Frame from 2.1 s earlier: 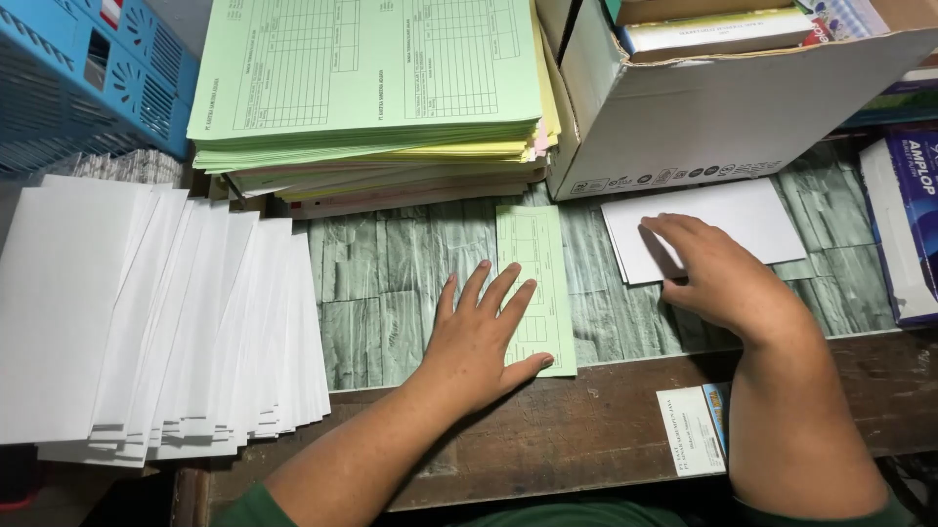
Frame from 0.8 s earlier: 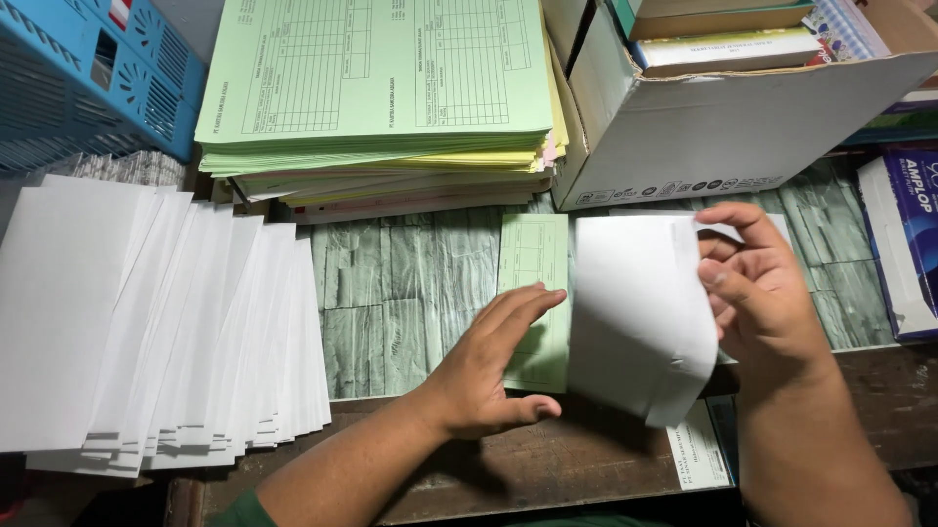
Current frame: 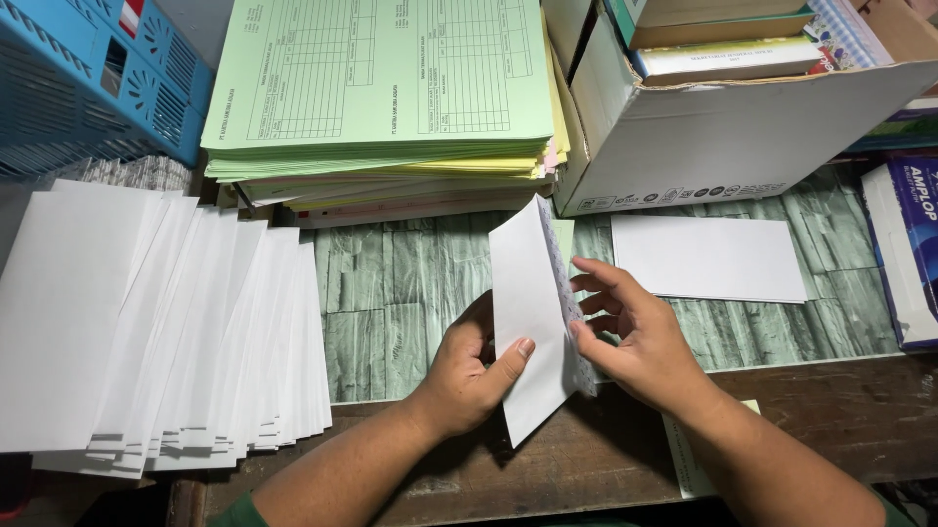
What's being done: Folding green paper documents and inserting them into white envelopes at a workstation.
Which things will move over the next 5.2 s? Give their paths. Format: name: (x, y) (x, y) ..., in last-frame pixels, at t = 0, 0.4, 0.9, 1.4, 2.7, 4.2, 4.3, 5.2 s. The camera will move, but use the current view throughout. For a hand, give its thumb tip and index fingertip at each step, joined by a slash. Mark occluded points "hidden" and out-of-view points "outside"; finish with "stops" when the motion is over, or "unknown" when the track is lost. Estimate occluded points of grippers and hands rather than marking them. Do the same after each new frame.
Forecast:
folded green paper form: (563, 239) hidden hidden hidden (581, 343) (520, 319) (521, 320) (601, 329)
white envelope with patterned flap: (536, 319) (530, 298) (549, 281) (542, 290) (454, 290) (490, 268) (491, 269) (487, 301)
left hand: (538, 338)/(536, 355) (502, 308)/(457, 240) (543, 364)/(478, 250) (522, 372)/(475, 247) (466, 328)/(436, 232) (487, 350)/(444, 236) (488, 352)/(444, 237) (495, 333)/(443, 231)
right hand: (577, 326)/(578, 256) (580, 319)/(583, 261) (553, 361)/(553, 322) (567, 326)/(569, 291) (586, 373)/(545, 317) (535, 382)/(545, 346) (538, 378)/(540, 325) (622, 346)/(599, 320)

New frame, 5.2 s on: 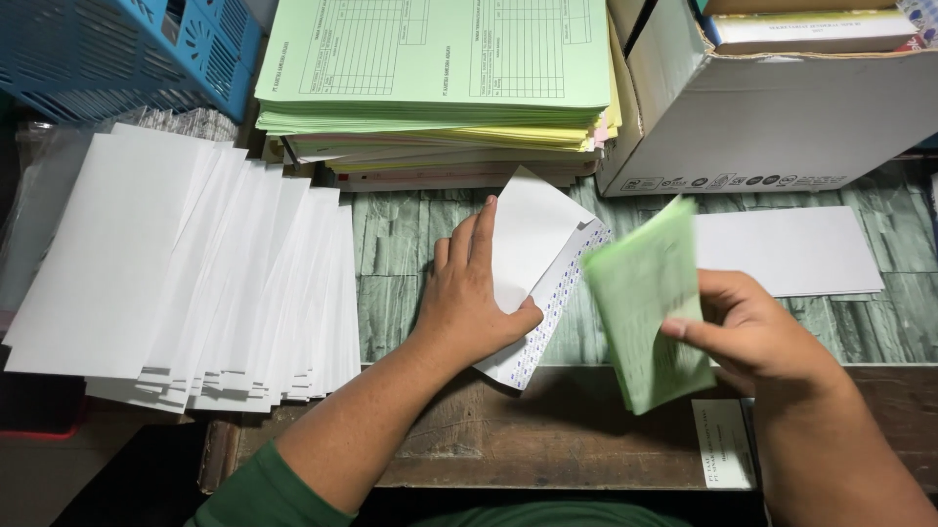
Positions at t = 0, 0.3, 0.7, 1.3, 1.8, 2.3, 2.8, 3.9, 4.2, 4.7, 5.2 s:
folded green paper form: (649, 306) (622, 282) (606, 290) (609, 290) (623, 294) (618, 279) (589, 351) hidden hidden hidden hidden
white envelope with patterned flap: (528, 274) (532, 255) (532, 242) (544, 242) (574, 253) (568, 263) (576, 270) (554, 258) (544, 266) (613, 262) (578, 351)
left hand: (534, 307)/(489, 200) (532, 309)/(477, 198) (535, 308)/(473, 194) (541, 314)/(485, 197) (568, 326)/(521, 214) (529, 281)/(517, 208) (535, 292)/(516, 213) (544, 287)/(526, 271) (543, 282)/(536, 265) (464, 277)/(567, 269) (593, 387)/(592, 298)
right hand: (665, 328)/(642, 301) (617, 299)/(620, 274) (601, 306)/(603, 275) (607, 311)/(603, 281) (607, 313)/(599, 286) (620, 294)/(613, 254) (606, 308)/(598, 280) (615, 286)/(623, 255) (591, 303)/(585, 267) (666, 287)/(683, 242) (614, 343)/(659, 331)

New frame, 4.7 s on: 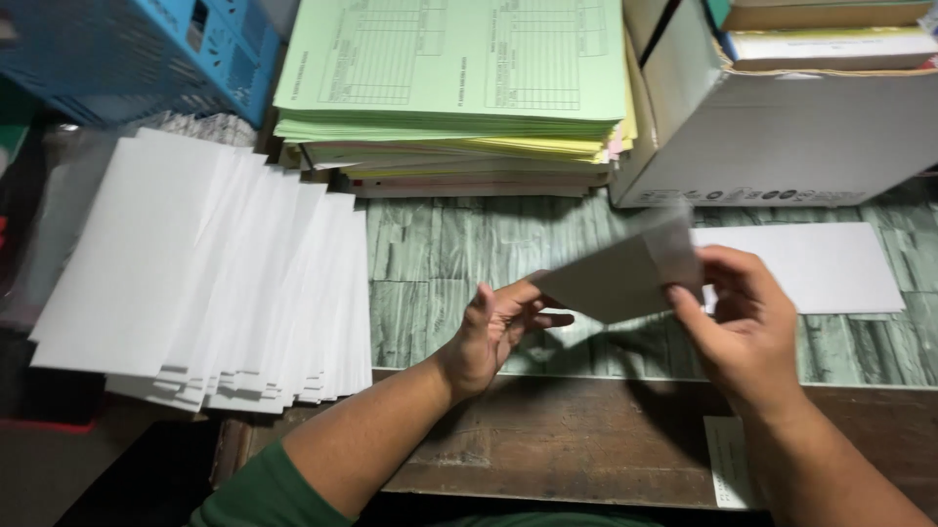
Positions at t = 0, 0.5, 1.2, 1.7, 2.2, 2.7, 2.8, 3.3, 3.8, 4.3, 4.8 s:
white envelope with patterned flap: (623, 275) (588, 360) (146, 255) (120, 273) stops
green printed paper form: (454, 41) (454, 41) (454, 41) (454, 41) (454, 41) (471, 39) (471, 41) (467, 35) (464, 34) outside (464, 199)
left hand: (473, 288)/(576, 281) (601, 402)/(601, 310) (185, 309)/(121, 249) (442, 264)/(427, 234) (449, 126)/(450, 120) (452, 137)/(481, 104) (451, 145)/(483, 107) (447, 114)/(471, 85) (435, 116)/(441, 110) (414, 90)/(426, 77) (403, 363)/(396, 342)
right hand: (676, 301)/(694, 256) (622, 357)/(668, 348) (582, 361)/(569, 298) (587, 339)/(573, 301) (592, 333)/(585, 303) (592, 334)/(583, 303) (594, 333)/(583, 304) (593, 335)/(582, 304) (593, 334)/(582, 305) (594, 336)/(585, 307) (608, 343)/(584, 288)

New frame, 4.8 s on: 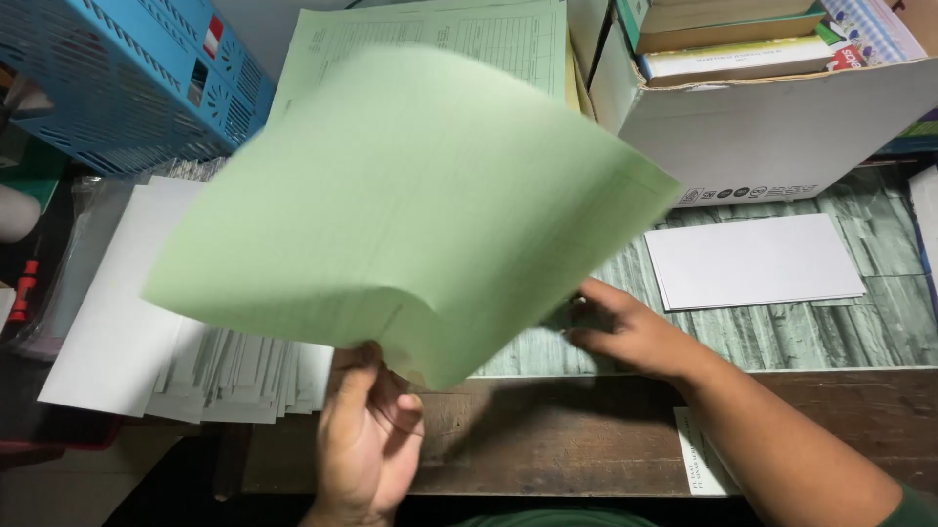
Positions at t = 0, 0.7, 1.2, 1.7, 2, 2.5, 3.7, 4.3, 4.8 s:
green printed paper form: (418, 212) (517, 340) (524, 302) (491, 304) (487, 307) stops
left hand: (373, 362)/(366, 342) outside (515, 351)/(511, 294) (508, 354)/(506, 296) (509, 359)/(503, 285) (511, 360)/(506, 274) (518, 362)/(509, 275) stops
right hand: (572, 338)/(547, 289) (602, 296)/(623, 239) (650, 253)/(644, 239) (553, 340)/(539, 305) (544, 352)/(532, 311) (541, 359)/(529, 314) (538, 350)/(535, 287) (534, 354)/(534, 287) (533, 331)/(536, 266)

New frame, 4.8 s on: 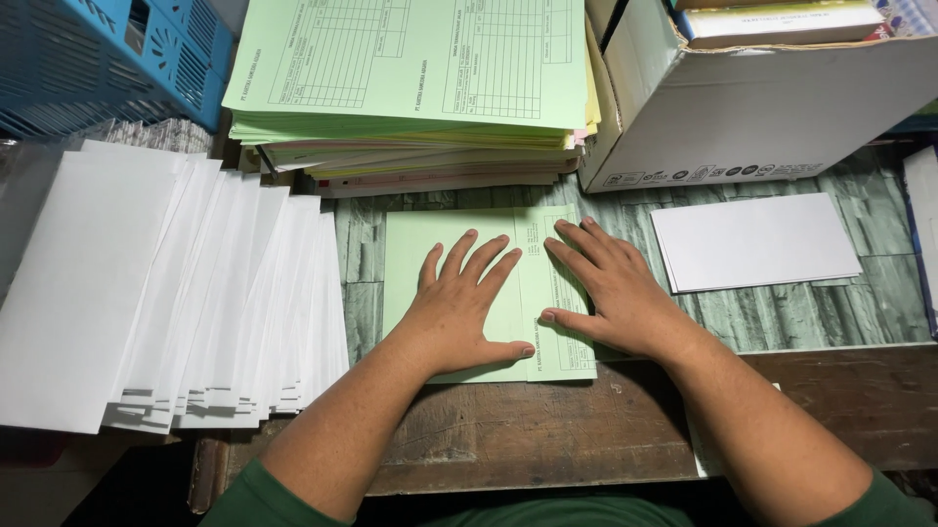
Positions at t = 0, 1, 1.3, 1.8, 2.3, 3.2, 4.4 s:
green printed paper form: (492, 294) (489, 295) (495, 297) (500, 288) (537, 312) (530, 303) (510, 311)
left hand: (532, 351)/(514, 256) (534, 355)/(516, 252) (528, 354)/(515, 257) (532, 350)/(518, 238) (366, 382)/(298, 215) (523, 355)/(529, 289) (518, 352)/(519, 263)
right hand: (544, 317)/(544, 246) (578, 440)/(576, 350) (541, 283)/(560, 223) (563, 284)/(603, 198) (605, 297)/(607, 300) (621, 284)/(590, 273) (552, 320)/(545, 274)

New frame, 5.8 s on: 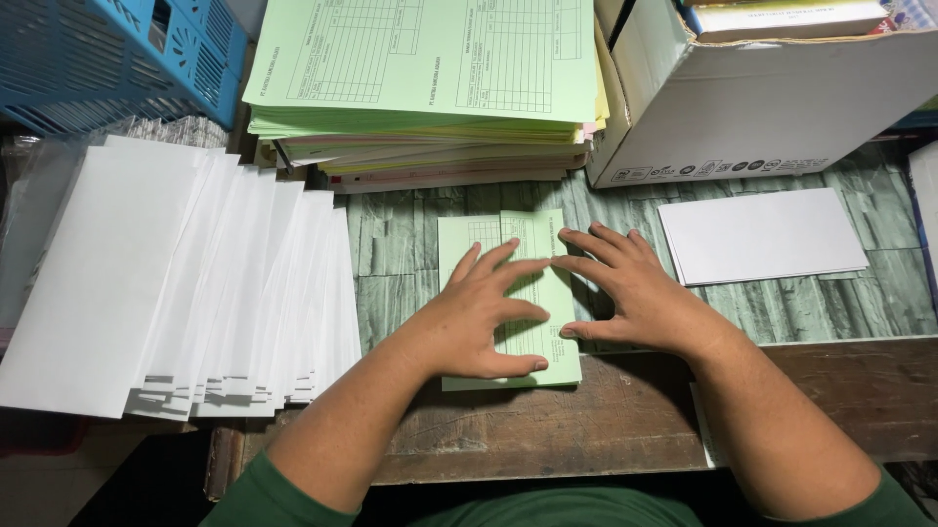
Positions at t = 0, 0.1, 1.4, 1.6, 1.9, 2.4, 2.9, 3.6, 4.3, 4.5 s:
green printed paper form: (510, 300) (509, 299) (506, 303) (507, 302) (508, 302) (506, 298) (564, 226) (512, 285) (537, 286) (538, 288)
left hand: (542, 371)/(541, 326) (546, 364)/(539, 346) (533, 353)/(530, 260) (534, 352)/(531, 259) (531, 352)/(529, 261) (536, 351)/(526, 262) (487, 243)/(452, 184) (481, 266)/(456, 250) (522, 319)/(525, 275) (524, 335)/(529, 277)
right hand: (559, 337)/(553, 263) (558, 337)/(551, 264) (598, 485)/(569, 382) (599, 438)/(580, 392) (540, 303)/(538, 242) (563, 294)/(600, 201) (628, 263)/(629, 244) (570, 305)/(559, 278) (569, 308)/(559, 273) (568, 313)/(560, 265)

